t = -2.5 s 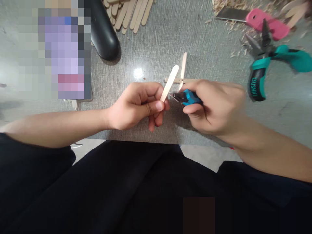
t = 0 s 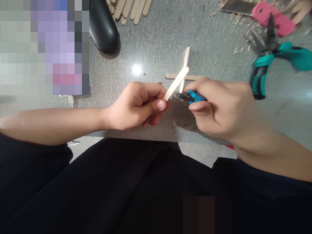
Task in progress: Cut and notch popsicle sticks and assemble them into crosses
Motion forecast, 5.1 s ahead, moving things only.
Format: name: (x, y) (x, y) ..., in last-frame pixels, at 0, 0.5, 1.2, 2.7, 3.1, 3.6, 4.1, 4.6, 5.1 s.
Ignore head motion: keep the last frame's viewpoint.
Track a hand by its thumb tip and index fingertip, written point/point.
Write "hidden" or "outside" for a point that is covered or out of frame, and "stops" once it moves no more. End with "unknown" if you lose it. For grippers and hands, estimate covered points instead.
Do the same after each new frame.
wooden popsicle stick: (171, 90) (173, 100) (169, 90) (177, 104) (173, 100) (171, 95) (172, 95) (172, 96) (168, 102)
blue utility knife: (196, 98) (195, 107) (195, 99) (212, 99) (217, 100) (196, 101) (197, 102) (197, 103) (191, 108)
left hand: (184, 111)/(161, 113) (164, 111)/(161, 117) (170, 102)/(164, 108) (173, 115)/(162, 121) (191, 122)/(164, 118) (190, 115)/(166, 112) (191, 116)/(166, 113) (190, 118)/(166, 114) (188, 129)/(160, 121)
right hand: (183, 105)/(180, 102) (177, 119)/(174, 114) (181, 105)/(185, 105) (175, 106)/(182, 117) (181, 101)/(187, 111) (179, 116)/(186, 103) (183, 116)/(184, 105) (185, 115)/(185, 106) (175, 120)/(182, 110)

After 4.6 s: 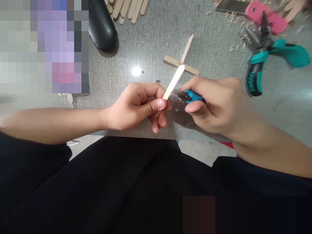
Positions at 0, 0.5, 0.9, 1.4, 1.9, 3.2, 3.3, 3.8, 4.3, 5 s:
wooden popsicle stick: (169, 91) (166, 98) (166, 92) (167, 90) (167, 93) (163, 96) (164, 95) (162, 88) (164, 92) (163, 97)
blue utility knife: (194, 98) (188, 104) (189, 101) (193, 96) (192, 99) (187, 101) (189, 100) (210, 89) (191, 98) (183, 103)
left hand: (186, 111)/(164, 110) (185, 122)/(158, 117) (185, 107)/(160, 112) (184, 105)/(160, 110) (184, 107)/(162, 111) (184, 117)/(159, 116) (184, 113)/(159, 114) (184, 104)/(158, 109) (184, 108)/(162, 111) (169, 112)/(151, 119)
right hand: (182, 109)/(183, 103) (172, 114)/(180, 107) (193, 95)/(196, 117) (177, 107)/(177, 98) (176, 110)/(179, 102) (169, 114)/(173, 100) (168, 114)/(172, 98) (170, 107)/(180, 87) (173, 111)/(173, 97) (168, 110)/(173, 106)

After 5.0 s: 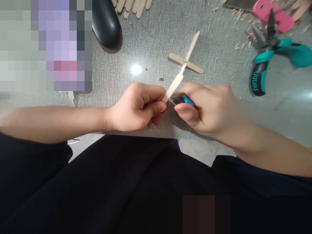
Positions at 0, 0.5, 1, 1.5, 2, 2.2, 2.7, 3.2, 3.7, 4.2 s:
wooden popsicle stick: (168, 96) (168, 85) (172, 90) (173, 93) (173, 96) (170, 99) (167, 100) (170, 91) (171, 93) (169, 88)
blue utility knife: (188, 101) (194, 94) (195, 97) (196, 100) (193, 103) (189, 105) (185, 107) (198, 93) (192, 101) (191, 96)
left hand: (174, 111)/(155, 118) (183, 96)/(162, 107) (189, 100)/(164, 110) (191, 102)/(166, 111) (193, 108)/(162, 115) (186, 113)/(157, 121) (172, 116)/(155, 122) (195, 104)/(161, 111) (177, 105)/(162, 114) (188, 102)/(162, 110)
right hand: (174, 108)/(176, 105) (178, 101)/(181, 100) (179, 104)/(178, 96) (182, 111)/(180, 100) (180, 113)/(179, 106) (177, 117)/(178, 109) (170, 119)/(175, 108) (166, 113)/(183, 88) (173, 114)/(177, 102) (166, 112)/(179, 89)

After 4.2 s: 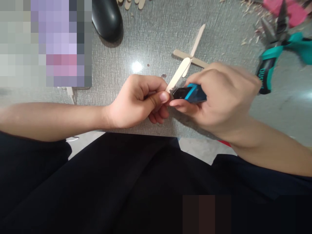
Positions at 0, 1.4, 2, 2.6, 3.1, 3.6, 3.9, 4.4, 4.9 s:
wooden popsicle stick: (172, 84) (171, 82) (173, 82) (174, 83) (173, 94) (172, 100) (175, 88) (175, 91) (168, 97)
blue utility knife: (195, 93) (193, 92) (198, 90) (198, 91) (194, 100) (189, 105) (192, 95) (196, 98) (188, 103)
left hand: (192, 99)/(164, 107) (178, 93)/(161, 105) (195, 92)/(166, 103) (195, 92)/(167, 106) (178, 110)/(162, 114) (169, 110)/(160, 120) (181, 101)/(165, 108) (191, 104)/(167, 111) (164, 106)/(159, 118)
right hand: (168, 110)/(182, 87) (174, 105)/(181, 95) (177, 100)/(181, 91) (175, 102)/(181, 91) (178, 112)/(185, 106) (173, 118)/(177, 106) (171, 114)/(178, 90) (178, 110)/(183, 102) (171, 113)/(179, 108)

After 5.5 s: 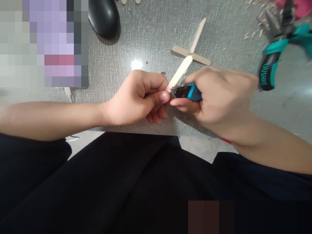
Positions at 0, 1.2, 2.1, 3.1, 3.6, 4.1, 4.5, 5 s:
wooden popsicle stick: (172, 84) (172, 89) (172, 74) (176, 78) (177, 77) (183, 83) (183, 85) (182, 82)
blue utility knife: (193, 92) (194, 96) (201, 96) (201, 84) (201, 83) (225, 99) (226, 100) (203, 90)
left hand: (190, 97)/(162, 105) (193, 104)/(163, 113) (194, 86)/(165, 101) (202, 88)/(169, 102) (216, 85)/(167, 103) (209, 108)/(168, 105) (209, 111)/(170, 105) (205, 102)/(168, 104)
right hand: (171, 110)/(181, 89) (174, 108)/(178, 97) (181, 107)/(188, 100) (179, 93)/(191, 92) (179, 90)/(186, 90) (180, 92)/(176, 93) (185, 92)/(181, 102) (183, 111)/(187, 92)

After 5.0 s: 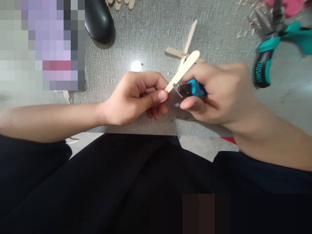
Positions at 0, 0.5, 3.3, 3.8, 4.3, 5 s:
wooden popsicle stick: (174, 82) (173, 85) (157, 89) (157, 89) (157, 96) (160, 96)
blue utility knife: (196, 89) (195, 91) hidden (242, 113) (237, 108) (222, 113)
left hand: (194, 101)/(163, 104) (193, 98)/(163, 105) (149, 100)/(157, 95) (149, 127)/(166, 99) (147, 134)/(169, 102) (154, 133)/(176, 102)

